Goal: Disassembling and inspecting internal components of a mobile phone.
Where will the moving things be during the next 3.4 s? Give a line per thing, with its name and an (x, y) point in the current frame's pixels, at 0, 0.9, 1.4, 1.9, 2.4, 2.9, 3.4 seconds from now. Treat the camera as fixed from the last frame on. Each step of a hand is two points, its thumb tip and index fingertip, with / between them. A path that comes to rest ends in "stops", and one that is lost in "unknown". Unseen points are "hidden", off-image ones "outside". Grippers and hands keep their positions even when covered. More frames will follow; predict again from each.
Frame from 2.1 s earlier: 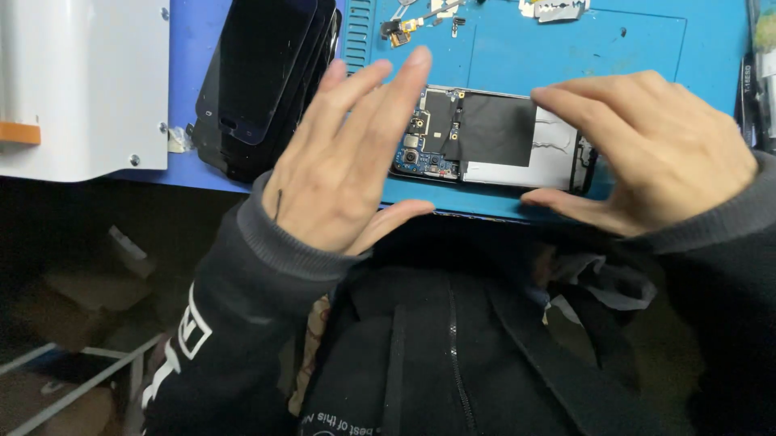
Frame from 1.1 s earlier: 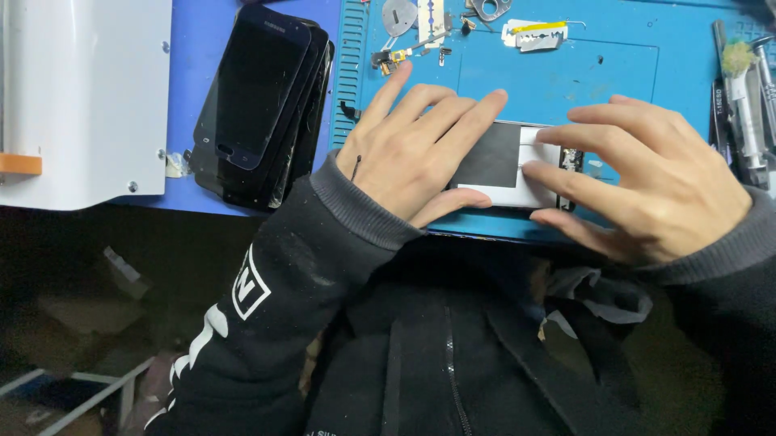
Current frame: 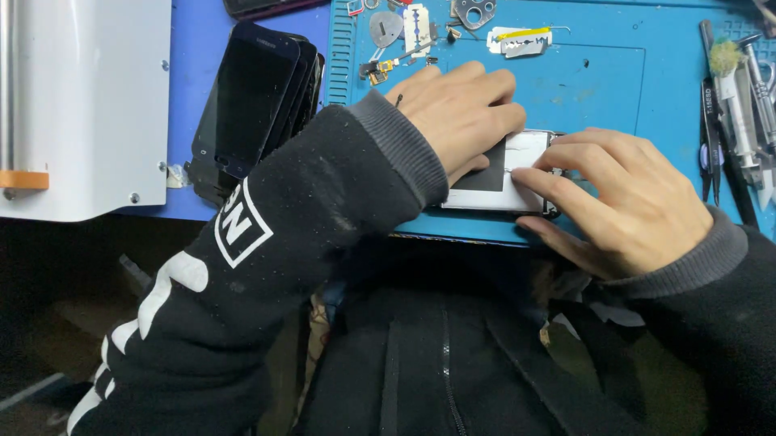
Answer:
opened smartphone chassis with black film flap: (478, 174) (478, 174) (478, 174) (478, 174) (494, 191) (492, 193) (487, 189)
white phone battery: (507, 174) (507, 174) (507, 174) (507, 174) (507, 174) (517, 191) (512, 185)
left hand: (480, 162)/(514, 122) (330, 149)/(343, 107) (332, 137)/(362, 78) (488, 184)/(501, 109) (497, 227)/(519, 120) (502, 231)/(520, 136) (500, 240)/(524, 129)
right hand: (533, 220)/(524, 171) (554, 206)/(511, 174) (531, 196)/(497, 161) (535, 222)/(542, 136) (551, 230)/(553, 121) (558, 222)/(558, 146) (563, 231)/(561, 126)

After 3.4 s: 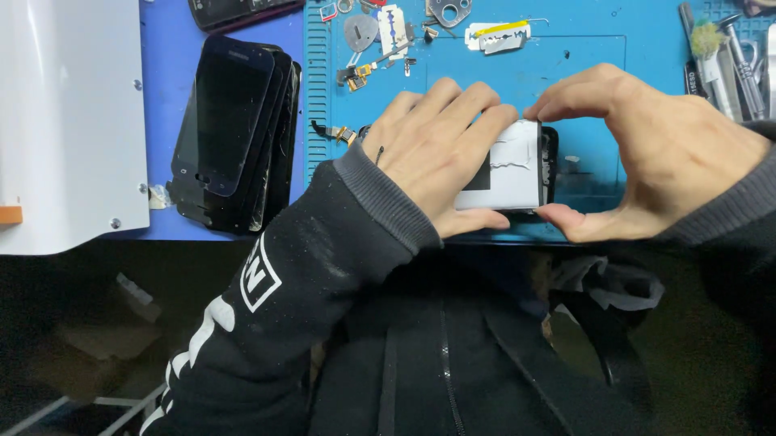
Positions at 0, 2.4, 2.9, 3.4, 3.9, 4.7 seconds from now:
opened smartphone chassis with black film flap: (475, 174) (475, 152) stops
white phone battery: (500, 167) (660, 137) (616, 80) stops
small blue charging board: hidden (505, 157) (502, 156) (505, 160) (592, 124) (559, 134)
left hand: (493, 225)/(509, 110) (416, 190)/(412, 142) (425, 178)/(421, 146) (432, 156)/(453, 125) (474, 161)/(486, 135) (565, 160)/(552, 61)
right hand: (555, 213)/(547, 105) (695, 217)/(690, 170) (526, 173)/(512, 135) (533, 170)/(527, 146) (614, 136)/(626, 109) (598, 130)/(611, 81)

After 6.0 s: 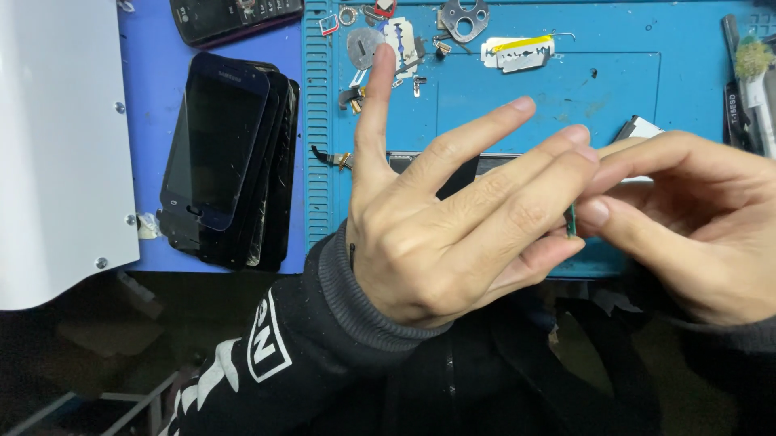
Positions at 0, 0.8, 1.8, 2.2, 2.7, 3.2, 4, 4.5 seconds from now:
opened smartphone chassis with black film flap: (466, 174) (466, 174) (466, 174) (466, 174) (466, 174) (466, 174) (466, 174) (489, 181)
small blue charging board: (571, 220) (575, 224) (615, 242) (585, 241) (588, 248) (568, 213) (589, 189) (578, 184)
left hand: (565, 236)/(585, 157) (574, 256)/(597, 165) (540, 262)/(587, 238) (495, 254)/(546, 235) (498, 262)/(549, 239) (500, 242)/(537, 215) (509, 258)/(516, 132) (512, 258)/(533, 132)
right hand: (595, 204)/(591, 178) (608, 214)/(634, 188) (621, 254)/(656, 218) (616, 250)/(653, 228) (626, 253)/(666, 230) (608, 215)/(631, 202) (612, 232)/(616, 208) (618, 239)/(580, 207)

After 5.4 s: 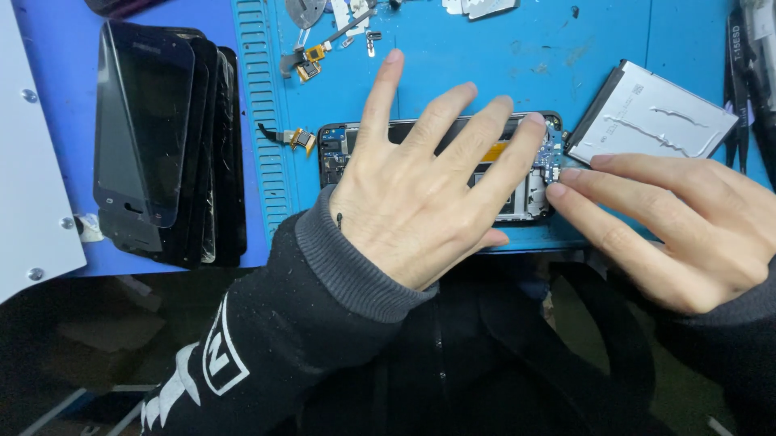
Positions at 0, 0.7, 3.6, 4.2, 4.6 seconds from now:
opened smartphone chassis with black film flap: (446, 160) (437, 163) (452, 180) (460, 173) (464, 174)
small blue charging board: (552, 157) (581, 155) (613, 113) stops
brown and gold screwdriver: hidden hidden (769, 171) (716, 204) (731, 211)
left hand: (494, 244)/(534, 121) (477, 232)/(527, 132) (502, 286)/(525, 260) (492, 279)/(516, 259) (501, 277)/(522, 259)
right hand: (610, 228)/(557, 185) (617, 210)/(587, 188) outside (671, 208)/(715, 183) (695, 216)/(735, 197)

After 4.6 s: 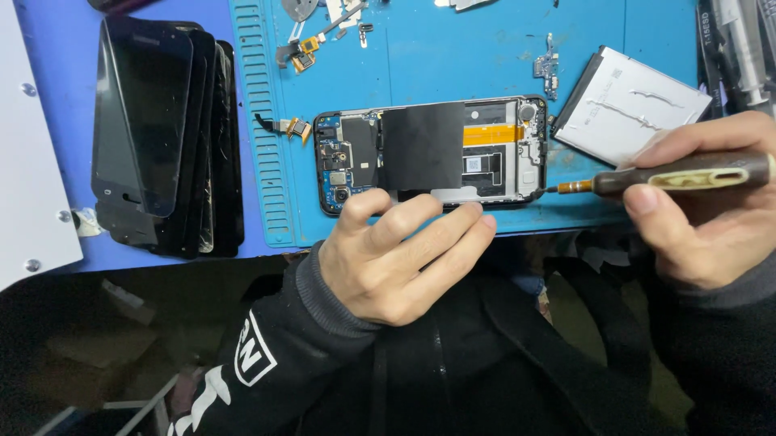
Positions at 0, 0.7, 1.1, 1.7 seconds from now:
brown and gold screwdriver: (667, 178) (718, 35) (683, 26) (676, 26)
left hand: (459, 241)/(477, 221) (430, 221)/(457, 183) outside outside
right hand: (636, 184)/(670, 166) (693, 74)/(682, 56) (665, 39)/(707, 4) (657, 47)/(692, 7)

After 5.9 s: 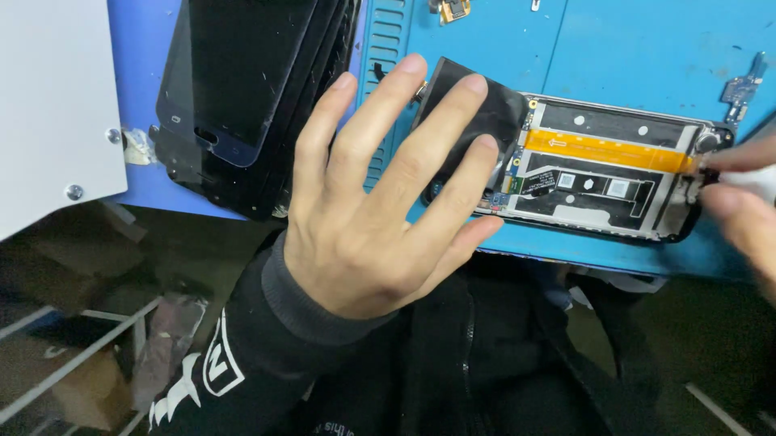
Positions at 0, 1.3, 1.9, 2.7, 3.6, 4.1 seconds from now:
opened smartphone chassis with black film flap: (572, 160) (572, 160) (549, 150) (591, 144) (648, 61) (493, 113)
brown and gold screwdriver: hidden (646, 205) (644, 160) (696, 162) outside hidden
left hand: (482, 217)/(481, 143) (454, 250)/(461, 38) (436, 231)/(446, 46) (416, 213)/(419, 78) (578, 221)/(567, 89) (456, 187)/(446, 96)
right hand: (708, 193)/(708, 180) (555, 228)/(597, 79) (569, 212)/(612, 57) (591, 202)/(649, 55) (600, 213)/(621, 75) unknown

